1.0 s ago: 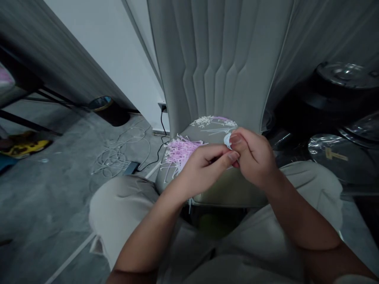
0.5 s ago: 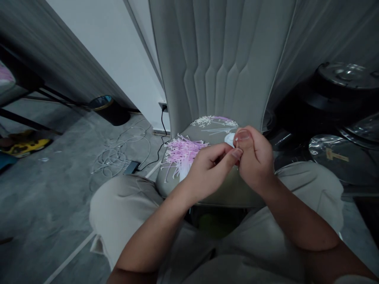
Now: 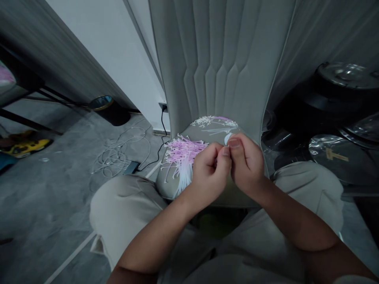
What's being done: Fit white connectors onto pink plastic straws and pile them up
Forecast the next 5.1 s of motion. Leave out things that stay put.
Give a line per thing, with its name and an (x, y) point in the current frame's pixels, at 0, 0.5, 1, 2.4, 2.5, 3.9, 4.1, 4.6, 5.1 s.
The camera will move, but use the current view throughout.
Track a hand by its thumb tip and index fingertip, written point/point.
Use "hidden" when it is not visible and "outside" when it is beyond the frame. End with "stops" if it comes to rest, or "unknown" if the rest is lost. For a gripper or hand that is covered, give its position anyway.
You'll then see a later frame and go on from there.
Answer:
small white connector: hidden (226, 150) (228, 150) (230, 151) (230, 151) (233, 141) (229, 142) (233, 140) (238, 138)
left hand: (228, 148)/(224, 165) (218, 150)/(222, 163) (220, 150)/(223, 164) (224, 150)/(225, 165) (224, 149)/(225, 165) (228, 149)/(225, 141) (231, 150)/(226, 142) (230, 150)/(228, 148) (219, 146)/(222, 156)
right hand: (231, 140)/(230, 156) (233, 140)/(230, 159) (235, 141)/(230, 160) (238, 139)/(232, 160) (236, 140)/(232, 160) (242, 130)/(228, 140) (238, 132)/(224, 135) (232, 138)/(231, 158) (244, 129)/(239, 154)

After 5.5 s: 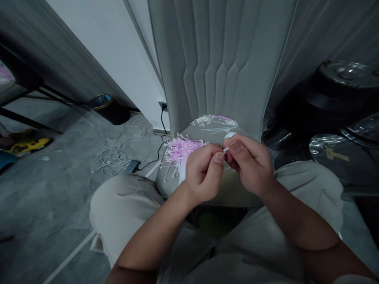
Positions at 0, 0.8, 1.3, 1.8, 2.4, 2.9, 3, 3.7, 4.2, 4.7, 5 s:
pink plastic straw: hidden hidden (239, 172) (239, 172) hidden hidden hidden (245, 173) (248, 171) (246, 172) (250, 174)
left hand: (223, 155)/(225, 169) (220, 155)/(225, 164) (218, 155)/(223, 166) (219, 155)/(222, 168) (225, 157)/(222, 172) (228, 156)/(225, 169) (229, 156)/(228, 163) (234, 157)/(227, 152) (229, 150)/(235, 146) (227, 149)/(228, 148) (227, 152)/(229, 149)
right hand: (232, 143)/(233, 164) (230, 143)/(231, 165) (226, 144)/(236, 163) (222, 147)/(237, 163) (226, 154)/(240, 165) (230, 155)/(249, 165) (230, 151)/(248, 163) (236, 146)/(240, 165) (238, 137)/(241, 157) (235, 141)/(241, 161) (232, 147)/(241, 164)

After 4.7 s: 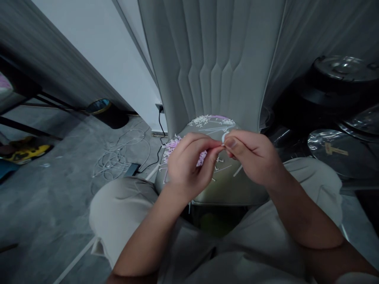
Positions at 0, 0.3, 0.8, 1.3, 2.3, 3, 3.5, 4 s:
pink plastic straw: (238, 170) (242, 172) (243, 171) (240, 170) (237, 173) (234, 174) (238, 176) (246, 175)
small white connector: hidden hidden hidden (222, 139) (220, 146) (219, 147) (221, 148) hidden
left hand: (220, 149)/(221, 147) (220, 152)/(221, 148) (219, 144)/(226, 140) (217, 144)/(218, 144) (215, 150)/(213, 151) (215, 149)/(213, 153) (219, 151)/(217, 154) (221, 150)/(221, 154)
right hand: (226, 140)/(234, 160) (223, 146)/(234, 163) (226, 131)/(233, 152) (226, 133)/(234, 153) (222, 140)/(229, 161) (224, 141)/(229, 164) (225, 145)/(235, 165) (227, 145)/(240, 165)

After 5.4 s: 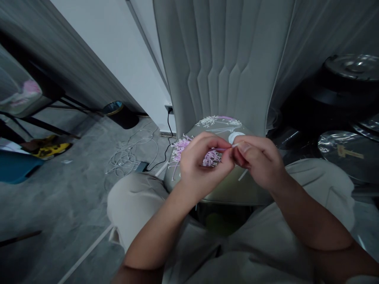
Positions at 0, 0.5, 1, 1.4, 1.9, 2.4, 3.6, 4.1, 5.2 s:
pink plastic straw: (219, 150) (219, 150) (220, 142) hidden hidden hidden (222, 148) (218, 153) (220, 153)
right hand: (236, 142)/(248, 165) (235, 143)/(246, 165) (234, 139)/(244, 159) (235, 137)/(246, 160) (236, 133)/(243, 160) (236, 135)/(244, 161) (241, 140)/(249, 164) (240, 139)/(244, 166) (242, 137)/(246, 164)

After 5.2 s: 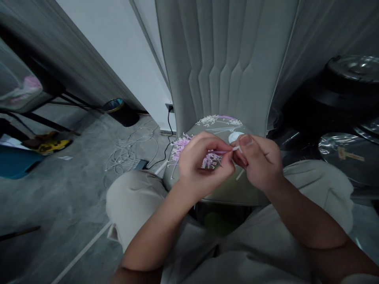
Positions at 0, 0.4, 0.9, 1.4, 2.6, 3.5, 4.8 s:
pink plastic straw: (219, 152) (221, 156) (225, 155) (231, 158) (259, 157) (212, 172) hidden
pink plastic straw: (240, 174) (243, 179) (249, 187) (265, 190) (285, 196) hidden hidden
small white connector: (236, 148) (237, 152) hidden hidden (285, 156) (235, 154) hidden
left hand: (230, 153)/(231, 154) (232, 158)/(232, 157) (236, 157)/(236, 158) (245, 162)/(246, 163) (274, 161)/(281, 157) (235, 158)/(236, 154) (237, 134)/(235, 134)
right hand: (243, 136)/(246, 164) (246, 141)/(250, 167) (246, 143)/(251, 171) (258, 147)/(266, 172) (321, 138)/(289, 173) (239, 145)/(238, 167) (295, 115)/(290, 130)

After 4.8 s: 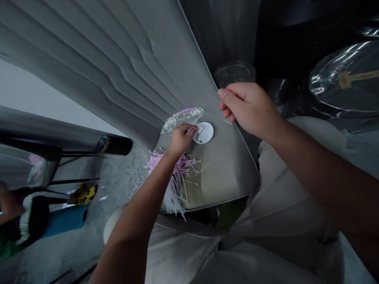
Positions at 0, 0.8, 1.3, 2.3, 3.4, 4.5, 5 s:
pink plastic straw: hidden hidden (165, 129) hidden hidden outside outside
thin white stick: hidden hidden (185, 128) (135, 235) hidden hidden hidden
left hand: (197, 128)/(198, 128) (200, 130)/(200, 130) (178, 125)/(179, 126) (118, 206)/(131, 194) unknown
right hand: (217, 89)/(226, 111) (213, 96)/(228, 112) (219, 100)/(224, 115) (209, 170)/(211, 169) unknown

